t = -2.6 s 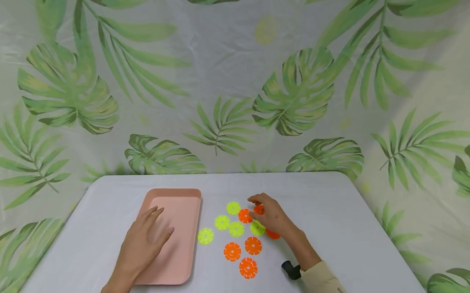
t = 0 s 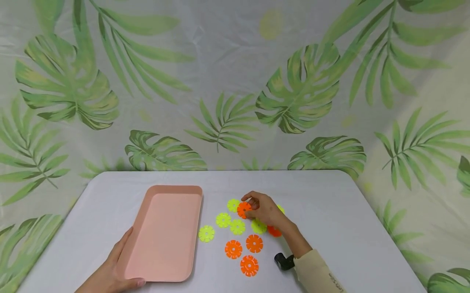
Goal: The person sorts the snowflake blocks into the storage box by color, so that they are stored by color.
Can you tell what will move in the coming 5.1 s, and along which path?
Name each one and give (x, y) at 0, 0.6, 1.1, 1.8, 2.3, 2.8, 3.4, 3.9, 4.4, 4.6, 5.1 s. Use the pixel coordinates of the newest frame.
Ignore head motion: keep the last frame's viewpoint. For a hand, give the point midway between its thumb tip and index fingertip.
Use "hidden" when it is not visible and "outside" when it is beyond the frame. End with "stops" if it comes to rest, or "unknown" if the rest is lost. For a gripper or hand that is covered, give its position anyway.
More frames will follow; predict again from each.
orange snowflake block: (245, 210) (235, 202) (225, 200) (210, 202) (199, 201) (189, 201) (179, 201) (170, 202) (166, 202) (163, 202) (162, 201)
right hand: (246, 207) (238, 199) (228, 197) (214, 199) (205, 197) (196, 197) (184, 199) (176, 201) (173, 201) (169, 201) (168, 200)

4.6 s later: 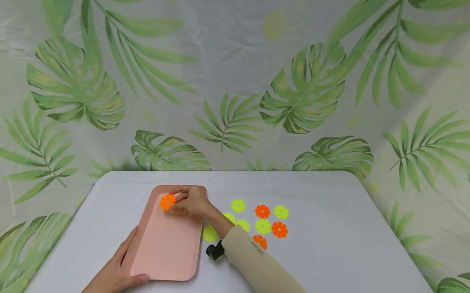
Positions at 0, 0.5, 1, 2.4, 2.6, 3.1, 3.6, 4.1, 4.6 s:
right hand: (174, 200) (173, 200) (174, 199) (177, 194) (181, 190) (201, 183) (220, 183) (238, 186) (249, 190)

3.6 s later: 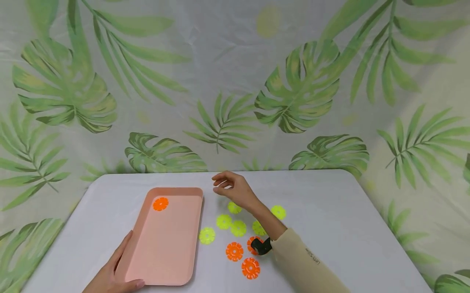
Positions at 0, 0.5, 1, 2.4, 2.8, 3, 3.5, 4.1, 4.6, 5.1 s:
orange snowflake block: (259, 212) (259, 212) (259, 212) (259, 212) (259, 212) (259, 212) (258, 213) (258, 214) (254, 210) (246, 205)
right hand: (216, 185) (234, 187) (245, 191) (262, 206) (263, 209) (262, 211) (260, 212) (260, 213) (257, 206) (250, 203)

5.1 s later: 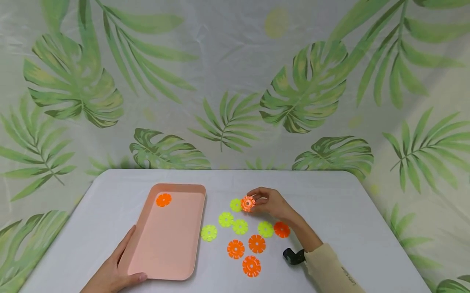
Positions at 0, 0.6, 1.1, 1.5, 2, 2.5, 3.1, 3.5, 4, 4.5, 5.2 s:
orange snowflake block: (248, 203) (241, 205) (236, 204) (231, 201) (221, 201) (212, 201) (202, 198) (196, 198) (193, 196) (186, 195) (183, 196)
right hand: (252, 202) (243, 202) (238, 200) (234, 198) (225, 201) (217, 201) (207, 198) (201, 198) (197, 196) (190, 194) (187, 195)

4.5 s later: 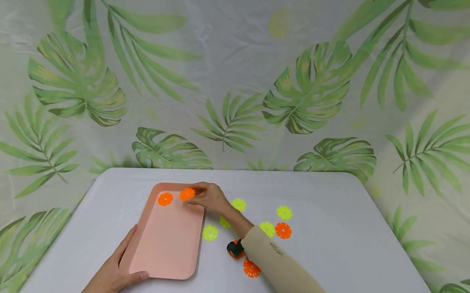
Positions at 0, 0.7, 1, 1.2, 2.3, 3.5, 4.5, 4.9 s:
right hand: (191, 194) (188, 195) (187, 195) (186, 196) (188, 197) (217, 187) (230, 205) (233, 216)

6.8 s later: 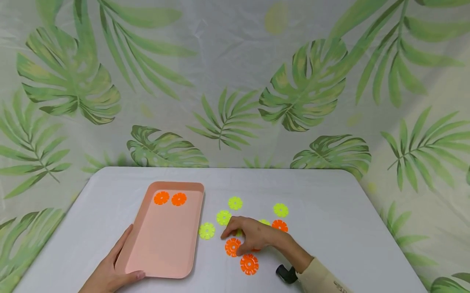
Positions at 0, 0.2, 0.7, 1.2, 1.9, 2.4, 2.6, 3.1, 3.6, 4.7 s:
orange snowflake block: (233, 247) (233, 247) (235, 247) (232, 242) (223, 222) (217, 212) (214, 209) (207, 200) (203, 195) (194, 197)
right hand: (232, 246) (233, 247) (234, 244) (232, 239) (223, 219) (218, 208) (216, 205) (209, 197) (204, 192) (195, 192)

